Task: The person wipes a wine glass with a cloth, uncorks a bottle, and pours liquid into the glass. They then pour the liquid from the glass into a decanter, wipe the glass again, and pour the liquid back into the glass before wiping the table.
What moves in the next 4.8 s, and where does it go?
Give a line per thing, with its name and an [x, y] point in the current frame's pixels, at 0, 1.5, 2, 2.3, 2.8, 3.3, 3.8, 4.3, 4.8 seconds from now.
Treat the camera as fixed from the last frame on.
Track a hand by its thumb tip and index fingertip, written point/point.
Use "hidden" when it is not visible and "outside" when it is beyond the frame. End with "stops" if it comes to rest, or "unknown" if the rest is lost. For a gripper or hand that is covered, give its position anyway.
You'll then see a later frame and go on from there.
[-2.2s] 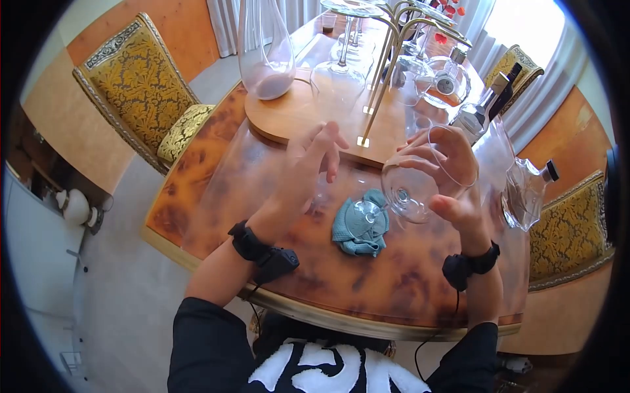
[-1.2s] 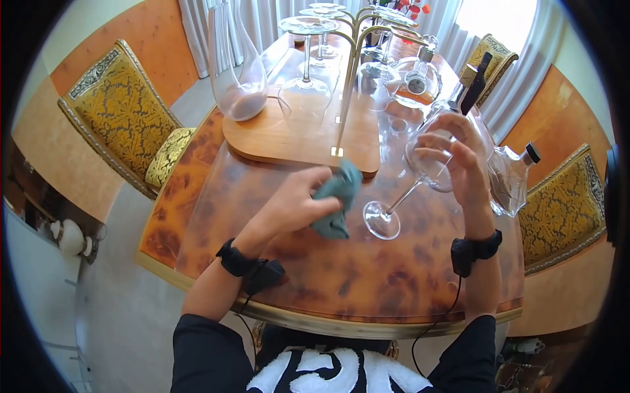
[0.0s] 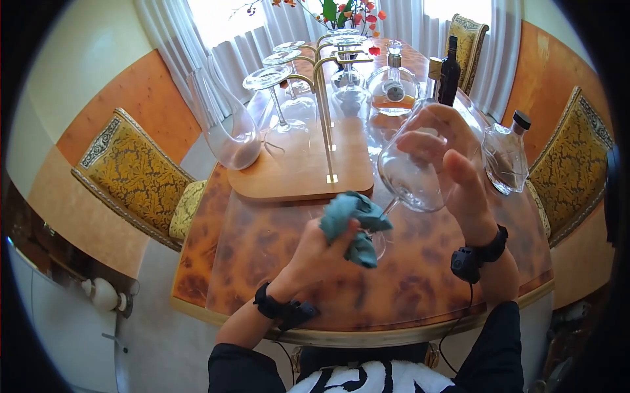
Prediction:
clear wine glass: [415, 172] [390, 151] [392, 204] [403, 234] [417, 126] [371, 117] [358, 120] stops
teal cloth: [354, 225] [291, 226] [306, 246] [319, 248] [293, 217] [299, 216] [305, 209] [356, 224] [429, 172]
left hand: [358, 224]/[366, 219] [326, 226]/[306, 208] [328, 239]/[317, 217] [337, 254]/[336, 237] [282, 197]/[296, 203] [290, 199]/[301, 203] [290, 190]/[306, 190] [335, 208]/[367, 207] [338, 208]/[350, 203]
right hand: [451, 155]/[422, 110] [418, 120]/[393, 128] [359, 219]/[367, 211] [354, 243]/[366, 236] [407, 91]/[412, 106] [354, 82]/[362, 97] [354, 107]/[363, 97] [363, 244]/[353, 204] [428, 198]/[426, 177]

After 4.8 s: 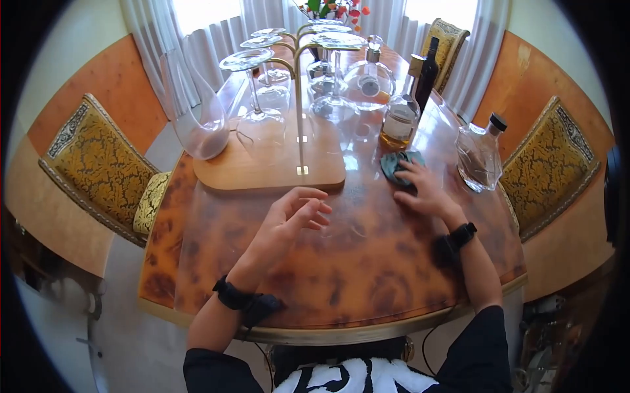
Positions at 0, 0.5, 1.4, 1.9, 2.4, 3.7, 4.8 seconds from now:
teal cloth: [402, 167] [404, 168] [404, 168] [404, 168] [404, 168] [330, 214] [401, 228]
left hand: [315, 200]/[325, 196] [305, 198]/[313, 198] outside outside [258, 282]/[255, 276] [194, 295]/[210, 302] [182, 302]/[204, 309]
right hand: [401, 192]/[399, 172] [458, 149]/[467, 144] [479, 145]/[499, 137] [478, 148]/[498, 138] [474, 145]/[482, 140] [342, 228]/[331, 215] [419, 245]/[408, 232]

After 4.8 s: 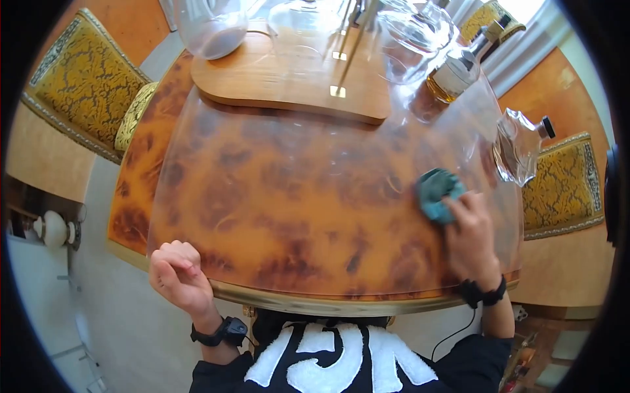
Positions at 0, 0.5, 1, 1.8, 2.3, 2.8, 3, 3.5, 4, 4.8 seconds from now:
teal cloth: [439, 195] [438, 165] [260, 222] [403, 93] [417, 105] stops
clear wine glass: [303, 31] [303, 31] [303, 31] [303, 31] [303, 31] [303, 31] [303, 31] [303, 31] [303, 31] [299, 14]
left hand: [156, 263]/[184, 269] [160, 259]/[188, 270] [156, 258]/[184, 268] [158, 255]/[184, 267] [161, 254]/[185, 265] [172, 242]/[192, 258] [188, 171]/[208, 148] outside outside outside
right hand: [454, 221]/[448, 203] [439, 194]/[440, 165] [290, 265]/[274, 231] [409, 105]/[415, 84] [567, 171]/[577, 163] [541, 125]/[543, 125] [533, 123]/[538, 125] stops

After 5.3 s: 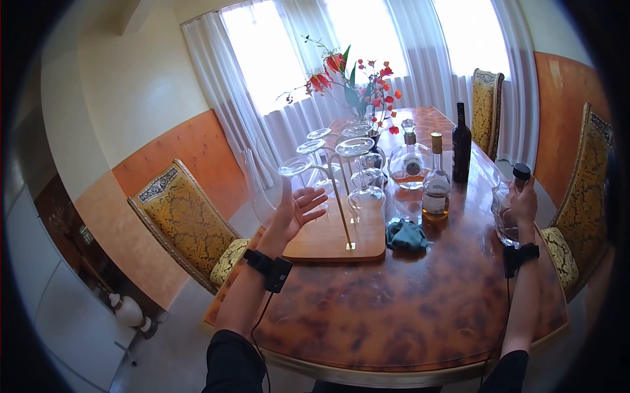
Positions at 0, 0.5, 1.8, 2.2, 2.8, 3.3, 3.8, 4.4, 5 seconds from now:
clear wine glass: [303, 208] [288, 209] [335, 271] [351, 272] [361, 249] stops
faceted clear glass bottle: [508, 212] [508, 212] [506, 216] [505, 216] [480, 227] [447, 265] [440, 278] [428, 277] [428, 276]
black-capped cork stopper: [522, 172] [522, 172] [518, 173] [519, 174] [496, 187] [462, 223] [412, 237] [395, 245] [392, 244]
left hand: [283, 177]/[313, 190] [263, 179]/[293, 190] [344, 306]/[350, 283] [359, 304]/[367, 289] [360, 295]/[375, 262] [369, 327]/[374, 304] [458, 292]/[447, 244] [456, 289]/[442, 254] [455, 291]/[441, 256]
right hand: [513, 182]/[525, 177] [513, 182]/[524, 176] [511, 179]/[525, 175] [511, 180]/[524, 176] [487, 193]/[496, 192] [458, 239]/[464, 235] [437, 260]/[458, 226] [438, 262]/[438, 237] [452, 265]/[429, 238]

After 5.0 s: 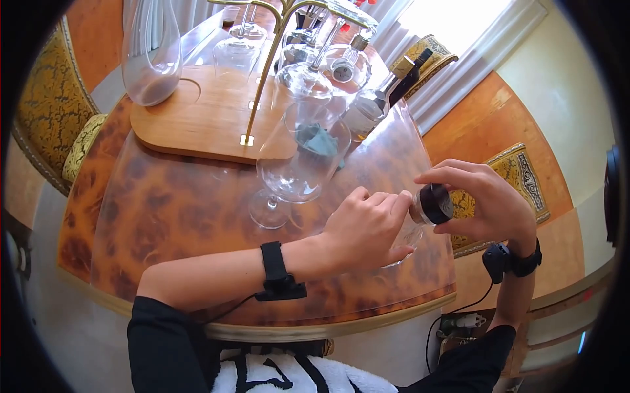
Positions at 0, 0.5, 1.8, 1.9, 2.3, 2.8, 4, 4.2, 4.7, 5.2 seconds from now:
clear wine glass: [299, 162] [299, 162] [299, 162] [299, 162] [299, 162] [299, 162] [301, 160] [299, 156] [274, 153] [269, 151]
faceted clear glass bottle: [402, 234] [400, 235] [406, 235] [406, 235] [404, 234] [408, 238] [380, 230] [371, 229] stops
black-capped cork stopper: [436, 203] [437, 201] [432, 194] [433, 192] [458, 179] [429, 177] [409, 194] stops
left hand: [408, 249]/[401, 204] [411, 250]/[402, 203] [411, 250]/[407, 202] [409, 250]/[406, 200] [409, 250]/[409, 199] [417, 253]/[413, 199] [292, 195]/[275, 115] [302, 197]/[277, 117] [270, 188]/[257, 118] [225, 244]/[185, 162]
right hand: [439, 231]/[425, 188] [418, 223]/[432, 190] [423, 206]/[436, 188] [426, 206]/[437, 188] [461, 166]/[458, 162] [423, 179]/[434, 175] [405, 274]/[415, 215] [379, 272]/[399, 219] [378, 273]/[400, 225] [383, 274]/[406, 219]

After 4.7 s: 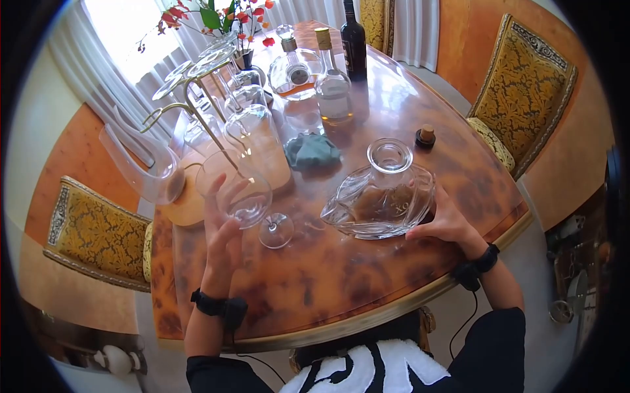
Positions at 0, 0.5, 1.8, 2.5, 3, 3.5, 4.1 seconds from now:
faceted clear glass bottle: [380, 199] [380, 199] [382, 73] [320, 36] [305, 45] [280, 52] [258, 54]
left hand: [235, 221]/[223, 174] [224, 270]/[177, 233] [259, 43]/[313, 55] [266, 56]/[275, 41] [234, 75]/[262, 63] [208, 107]/[242, 84] [197, 118]/[234, 87]
right hand: [407, 238]/[412, 177] [409, 238]/[412, 169] [472, 102]/[421, 72] [418, 25]/[368, 15] [394, 17]/[362, 12] outside/[329, 7] outside

